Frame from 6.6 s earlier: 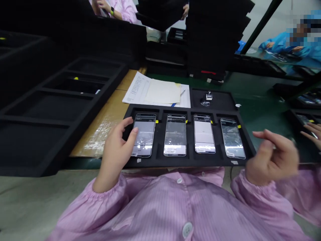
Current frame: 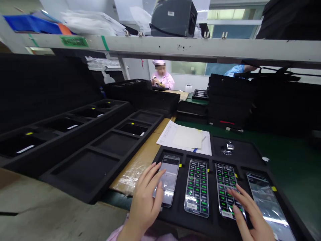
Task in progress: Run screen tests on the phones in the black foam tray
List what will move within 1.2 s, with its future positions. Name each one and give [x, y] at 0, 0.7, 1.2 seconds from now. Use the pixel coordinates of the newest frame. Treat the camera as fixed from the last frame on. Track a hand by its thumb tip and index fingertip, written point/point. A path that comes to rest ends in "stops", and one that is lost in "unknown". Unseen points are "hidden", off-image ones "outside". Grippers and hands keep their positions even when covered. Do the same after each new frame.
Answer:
left hand: [158, 184]/[166, 172] [193, 200]/[201, 192] [193, 215]/[206, 206]
right hand: [235, 206]/[229, 192] [246, 224]/[237, 206] [262, 237]/[246, 219]

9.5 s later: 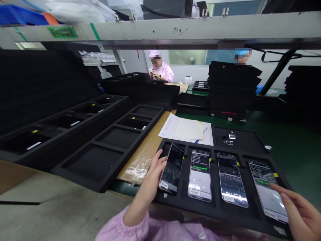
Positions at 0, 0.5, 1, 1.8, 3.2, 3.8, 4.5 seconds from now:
smartphone with yellow tab: [173, 168] [176, 168] [177, 172] [171, 164] stops
smartphone with yellow tab: [200, 175] [200, 175] [200, 175] [200, 175] [205, 165] [202, 170] [203, 172]
smartphone with yellow tab: [232, 179] [232, 179] [232, 179] [232, 179] [232, 179] [232, 179] [239, 173]
bunch of small metal plugs: hidden hidden hidden [242, 184] hidden [286, 190] hidden
left hand: [165, 160]/[165, 152] [176, 169]/[175, 154] [186, 180]/[170, 161] [185, 170]/[184, 153] [216, 170]/[200, 157] [201, 165]/[196, 151] [243, 178]/[232, 159]

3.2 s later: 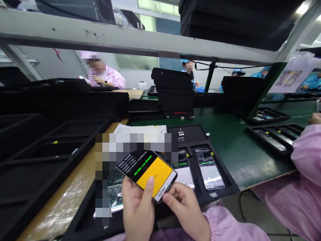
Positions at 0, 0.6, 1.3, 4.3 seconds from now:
smartphone with yellow tab: [146, 174] [154, 178] stops
smartphone with yellow tab: [184, 169] [184, 169] [186, 166] [185, 175]
smartphone with yellow tab: [209, 168] [209, 168] [209, 168] [203, 161]
left hand: [152, 176]/[142, 168] [151, 174]/[148, 161] [187, 170]/[181, 156] [225, 177]/[199, 154]
right hand: [161, 195]/[166, 203] [212, 163]/[211, 173] [209, 169]/[212, 176] [205, 124]/[211, 133]

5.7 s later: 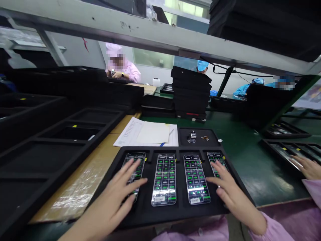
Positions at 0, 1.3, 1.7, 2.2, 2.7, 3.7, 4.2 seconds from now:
black foam four-slot tray: [181, 181] [181, 181] [181, 181] [181, 181] [181, 181] [181, 181] [187, 183]
left hand: [134, 196]/[147, 180] [147, 200]/[158, 180] [113, 183]/[118, 171] [115, 173]/[109, 163] [115, 174]/[107, 163] [117, 172]/[106, 162] [126, 173]/[115, 162]
right hand: [214, 187]/[206, 178] [203, 192]/[198, 180] [236, 185]/[230, 178] [233, 166]/[229, 162] [228, 153]/[223, 156] [235, 174]/[234, 171] [247, 177]/[250, 172]

